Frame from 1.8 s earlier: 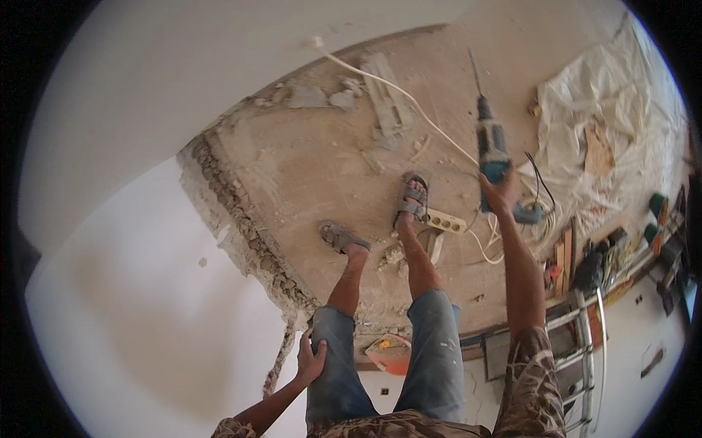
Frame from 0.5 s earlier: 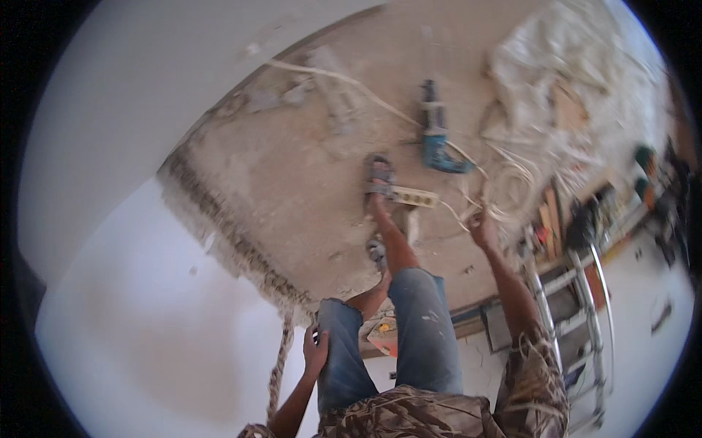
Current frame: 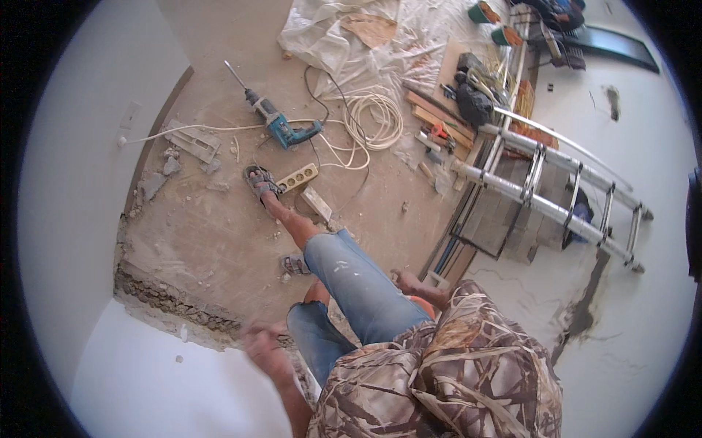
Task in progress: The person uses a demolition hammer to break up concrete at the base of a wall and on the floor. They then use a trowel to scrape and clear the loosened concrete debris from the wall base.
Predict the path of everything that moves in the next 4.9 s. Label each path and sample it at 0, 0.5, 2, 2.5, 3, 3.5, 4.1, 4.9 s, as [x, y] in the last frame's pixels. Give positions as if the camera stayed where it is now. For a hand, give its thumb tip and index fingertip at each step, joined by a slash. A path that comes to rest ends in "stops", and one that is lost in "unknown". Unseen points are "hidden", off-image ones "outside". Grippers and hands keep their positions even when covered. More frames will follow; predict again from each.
wooden-handled trowel: [432, 177] [432, 177] [438, 171] [457, 190] [445, 266] [377, 303] [348, 361] [285, 360]
left hand: [260, 337]/[262, 325] outside [395, 212]/[390, 217] [414, 309]/[397, 308] [414, 365]/[410, 364] [394, 365]/[387, 361] [380, 374]/[371, 370] [334, 369]/[341, 364]
right hand: [391, 284]/[392, 272] [420, 310]/[420, 301] [414, 171]/[413, 164] [468, 214]/[470, 210] [469, 270]/[471, 260] [423, 301]/[427, 279] [389, 329]/[384, 317] [333, 333]/[318, 313]

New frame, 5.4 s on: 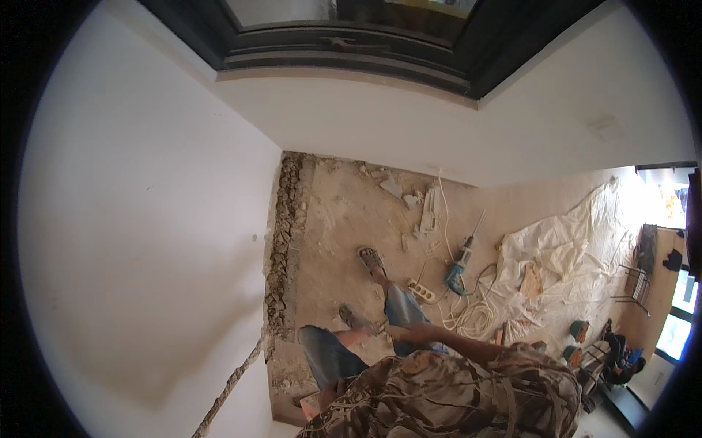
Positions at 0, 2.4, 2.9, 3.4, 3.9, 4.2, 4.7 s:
wooden-handled trowel: [378, 327] [374, 247] stops
long grey plastering float: [429, 210] [433, 206] [402, 216] [328, 223] [327, 210] [328, 185] [345, 182]
left hand: [346, 380]/[343, 382] [190, 285]/[178, 284] [190, 284]/[180, 283] [191, 285]/[179, 285] [187, 289]/[172, 290] [189, 289]/[175, 290] [191, 287]/[177, 287]
right hand: [396, 339]/[402, 335] [430, 219]/[440, 214] [406, 223]/[407, 219] [338, 222]/[338, 213] [337, 210]/[341, 203] [330, 189]/[336, 184] [349, 191]/[357, 186]

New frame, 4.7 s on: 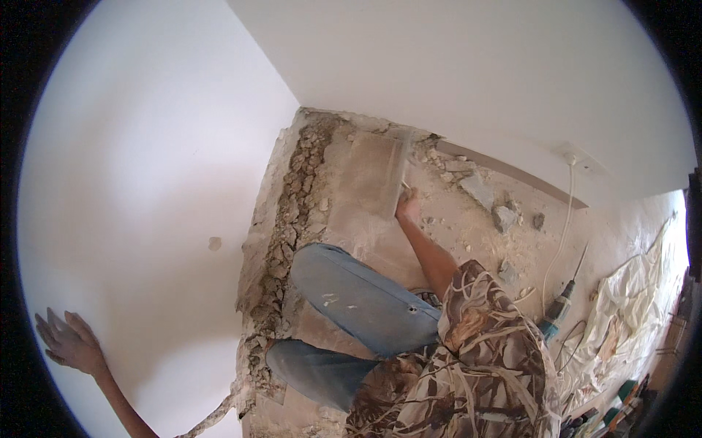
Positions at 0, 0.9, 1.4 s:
long grey plastering float: [399, 177] [454, 205] [469, 199]
right hand: [403, 192]/[416, 187] [461, 220]/[470, 212] [474, 210]/[484, 205]

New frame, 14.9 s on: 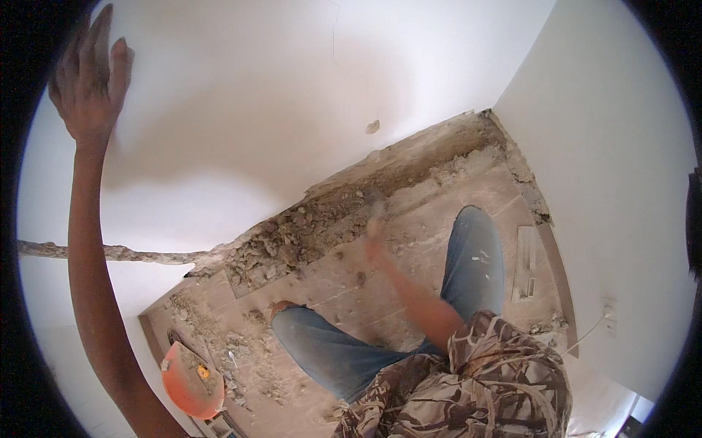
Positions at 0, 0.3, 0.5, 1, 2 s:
wooden-handled trowel: [376, 222] [377, 205] [341, 221] [379, 201] [397, 187]
right hand: [359, 243]/[370, 225] [370, 213]/[385, 193] [336, 245]/[344, 220] [368, 213]/[382, 188] [383, 204]/[390, 196]

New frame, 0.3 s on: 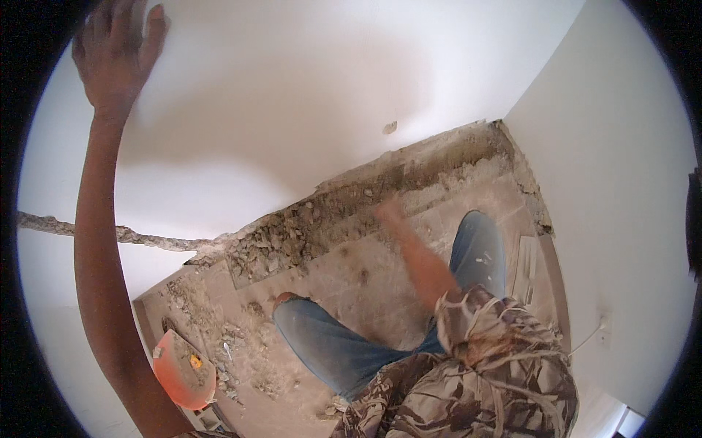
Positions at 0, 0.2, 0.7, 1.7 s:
wooden-handled trowel: [384, 206] [348, 219] [386, 201] [405, 189]
right hand: [377, 213]/[393, 195] [341, 242]/[351, 218] [375, 213]/[391, 189] [390, 205]/[398, 197]

